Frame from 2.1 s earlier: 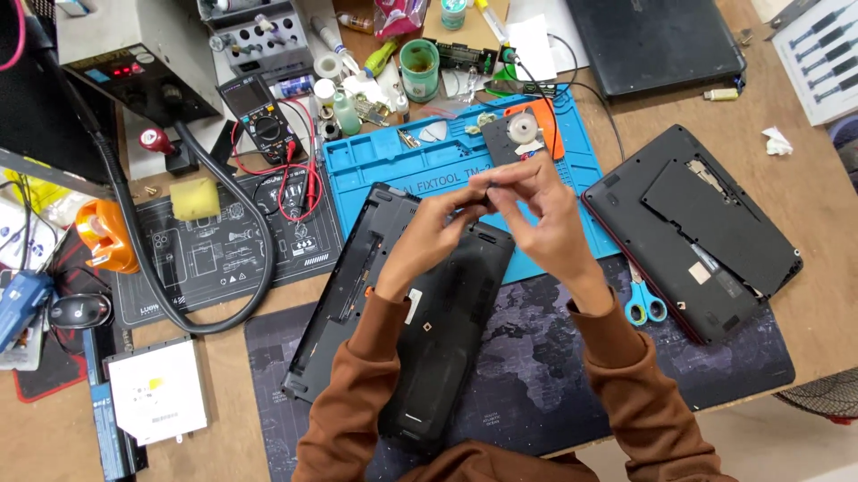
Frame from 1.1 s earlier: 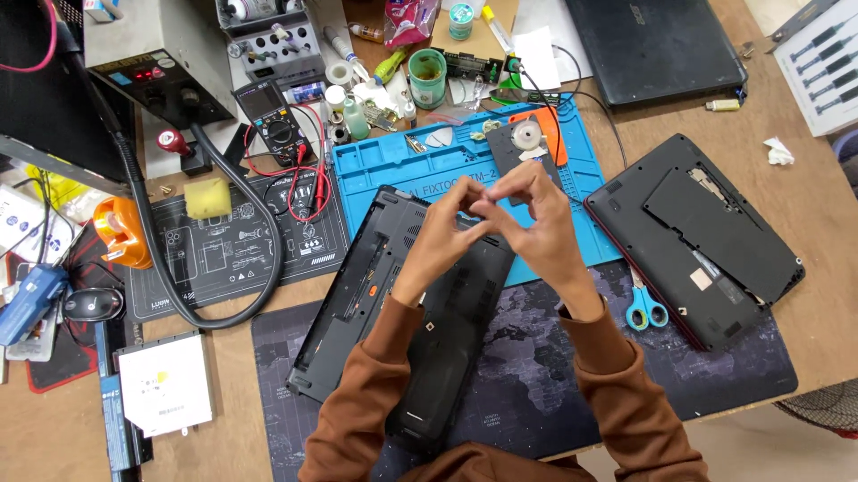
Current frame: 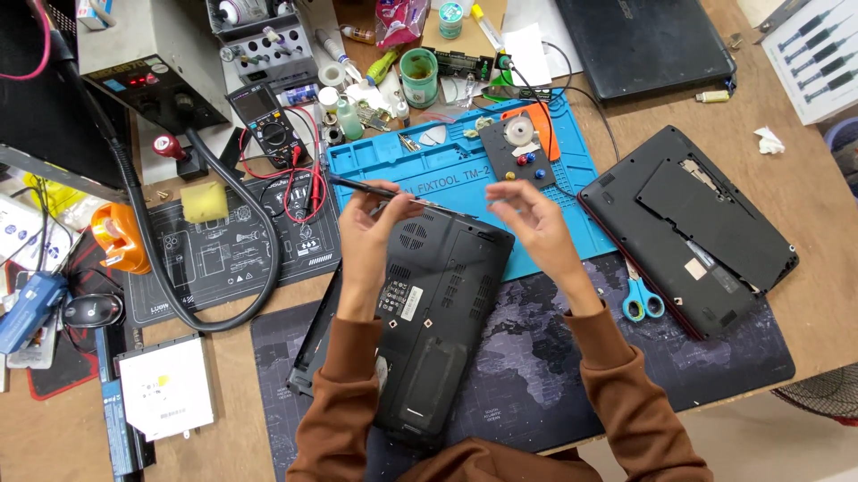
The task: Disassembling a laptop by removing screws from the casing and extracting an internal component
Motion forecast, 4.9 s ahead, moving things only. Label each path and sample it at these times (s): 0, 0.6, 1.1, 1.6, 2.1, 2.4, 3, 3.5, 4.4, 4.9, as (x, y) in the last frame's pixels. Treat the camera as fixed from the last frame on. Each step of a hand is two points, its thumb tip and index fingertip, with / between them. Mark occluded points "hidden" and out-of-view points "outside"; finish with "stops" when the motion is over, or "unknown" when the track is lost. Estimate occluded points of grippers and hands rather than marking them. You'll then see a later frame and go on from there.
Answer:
dark-handled precision screwdriver: (382, 193) (319, 214) (303, 232) (307, 233) (481, 224) (544, 270) (550, 273) (547, 272) (535, 257) (559, 248)
left hand: (407, 195)/(399, 188) (329, 210)/(323, 207) (305, 227)/(299, 225) (313, 225)/(307, 232) (477, 268)/(479, 234) (502, 281)/(494, 236) (514, 268)/(499, 225) (512, 263)/(499, 226) (512, 277)/(499, 221) (517, 270)/(508, 227)
right hand: (493, 207)/(486, 189) (426, 199)/(423, 191) (333, 153)/(328, 153) (372, 161)/(374, 150) (492, 180)/(471, 190) (536, 274)/(534, 274) (538, 272)/(542, 279) (539, 270)/(536, 279) (516, 257)/(514, 259) (534, 266)/(534, 264)

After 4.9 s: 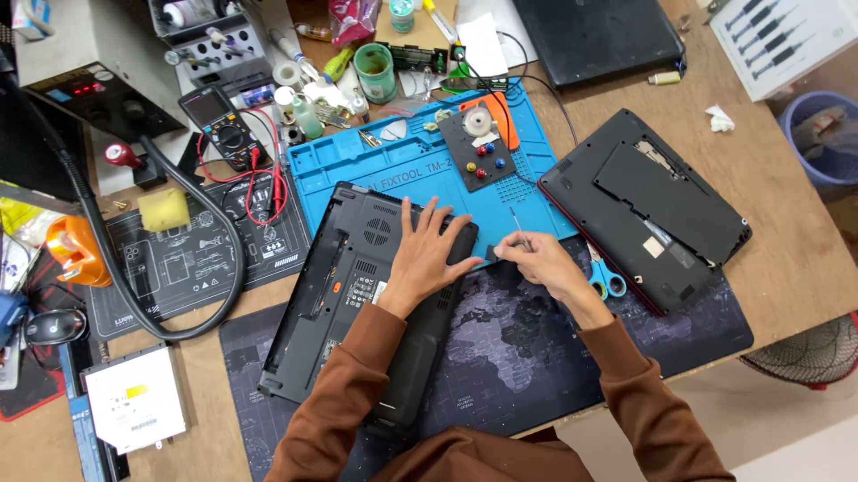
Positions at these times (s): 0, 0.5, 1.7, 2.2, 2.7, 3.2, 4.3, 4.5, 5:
dark-handled precision screwdriver: (520, 234) (431, 198) hidden (392, 211) (479, 176) (486, 192) (481, 188) (482, 188) (473, 190)
small black rubber laptop foot: (492, 252) (403, 210) (325, 151) stops
left hand: (481, 259)/(470, 217) (392, 217)/(400, 205) (300, 222)/(268, 190) (330, 232)/(339, 216) (447, 236)/(454, 219) (443, 227)/(461, 212) (471, 205)/(485, 196) (473, 207)/(488, 198) (486, 202)/(470, 202)
right hand: (497, 254)/(497, 251) (408, 214)/(410, 205) (326, 198)/(329, 198) (405, 223)/(395, 206) (487, 171)/(513, 132) (490, 187)/(499, 167) (476, 187)/(479, 168) (480, 190)/(491, 175) (456, 203)/(473, 179)

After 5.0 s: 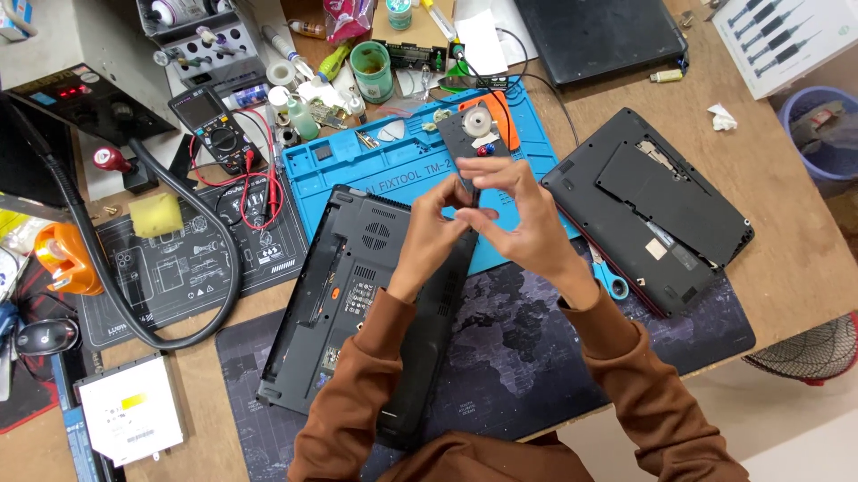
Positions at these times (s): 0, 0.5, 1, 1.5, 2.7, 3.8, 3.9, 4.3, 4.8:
dark-handled precision screwdriver: (476, 195) (483, 196) (483, 200) (486, 201) (481, 196) (307, 205) (278, 212) (260, 231) (250, 235)
left hand: (489, 207)/(472, 207) (495, 216)/(482, 196) (493, 223)/(485, 207) (487, 213)/(480, 208) (487, 211)/(487, 202) (317, 203)/(312, 196) (280, 208)/(275, 203) (256, 227)/(254, 225) (258, 227)/(254, 226)
right hand: (460, 210)/(477, 185) (472, 201)/(492, 191) (473, 204)/(491, 197) (472, 207)/(494, 190) (486, 193)/(481, 177) (423, 211)/(419, 206) (404, 204)/(402, 200) (317, 172)/(316, 169) (291, 158)/(282, 156)

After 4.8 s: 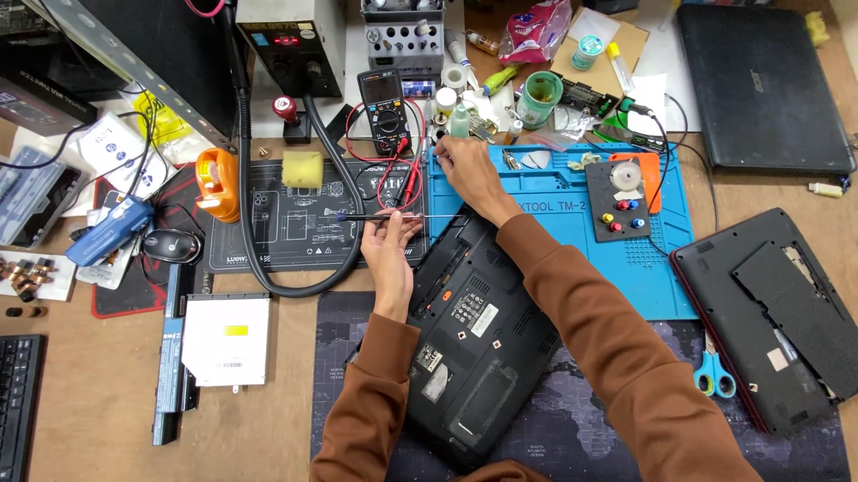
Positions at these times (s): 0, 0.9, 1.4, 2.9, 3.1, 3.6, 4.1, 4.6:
dark-handled precision screwdriver: (386, 217) (390, 214) (390, 215) (502, 169) (500, 164) (496, 163) stops
left hand: (397, 212)/(392, 209) (402, 210)/(397, 207) (403, 211)/(399, 207) (493, 170)/(518, 164) (490, 170)/(515, 164) (485, 170)/(507, 170) (482, 171)/(504, 162) (484, 169)/(496, 170)
right hand: (442, 158)/(436, 154) (458, 157)/(453, 167) (460, 155)/(447, 163) (507, 157)/(510, 135) (507, 155)/(511, 134) (496, 151)/(506, 136) (495, 148)/(499, 135) (486, 145)/(504, 134)

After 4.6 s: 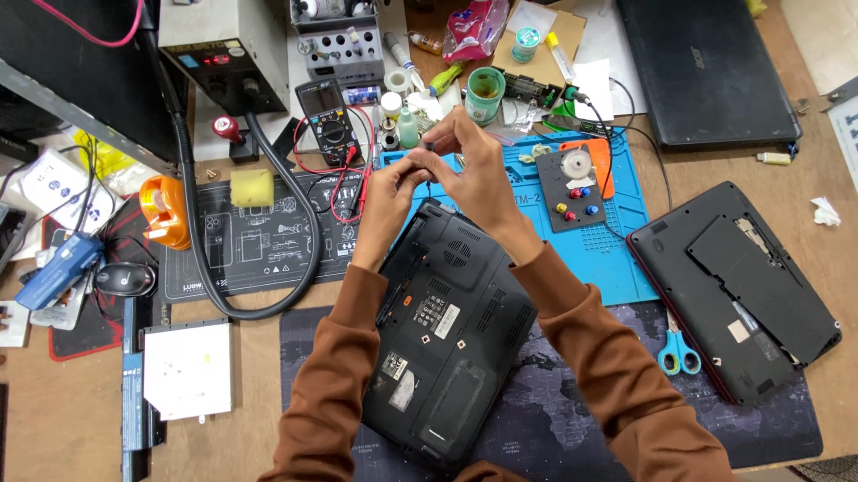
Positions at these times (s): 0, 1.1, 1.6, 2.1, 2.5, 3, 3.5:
left hand: (425, 169)/(437, 170) (434, 157)/(420, 160) (434, 158)/(421, 161) (437, 160)/(435, 161) (441, 167)/(417, 169) (437, 164)/(420, 161) (436, 166)/(435, 145)

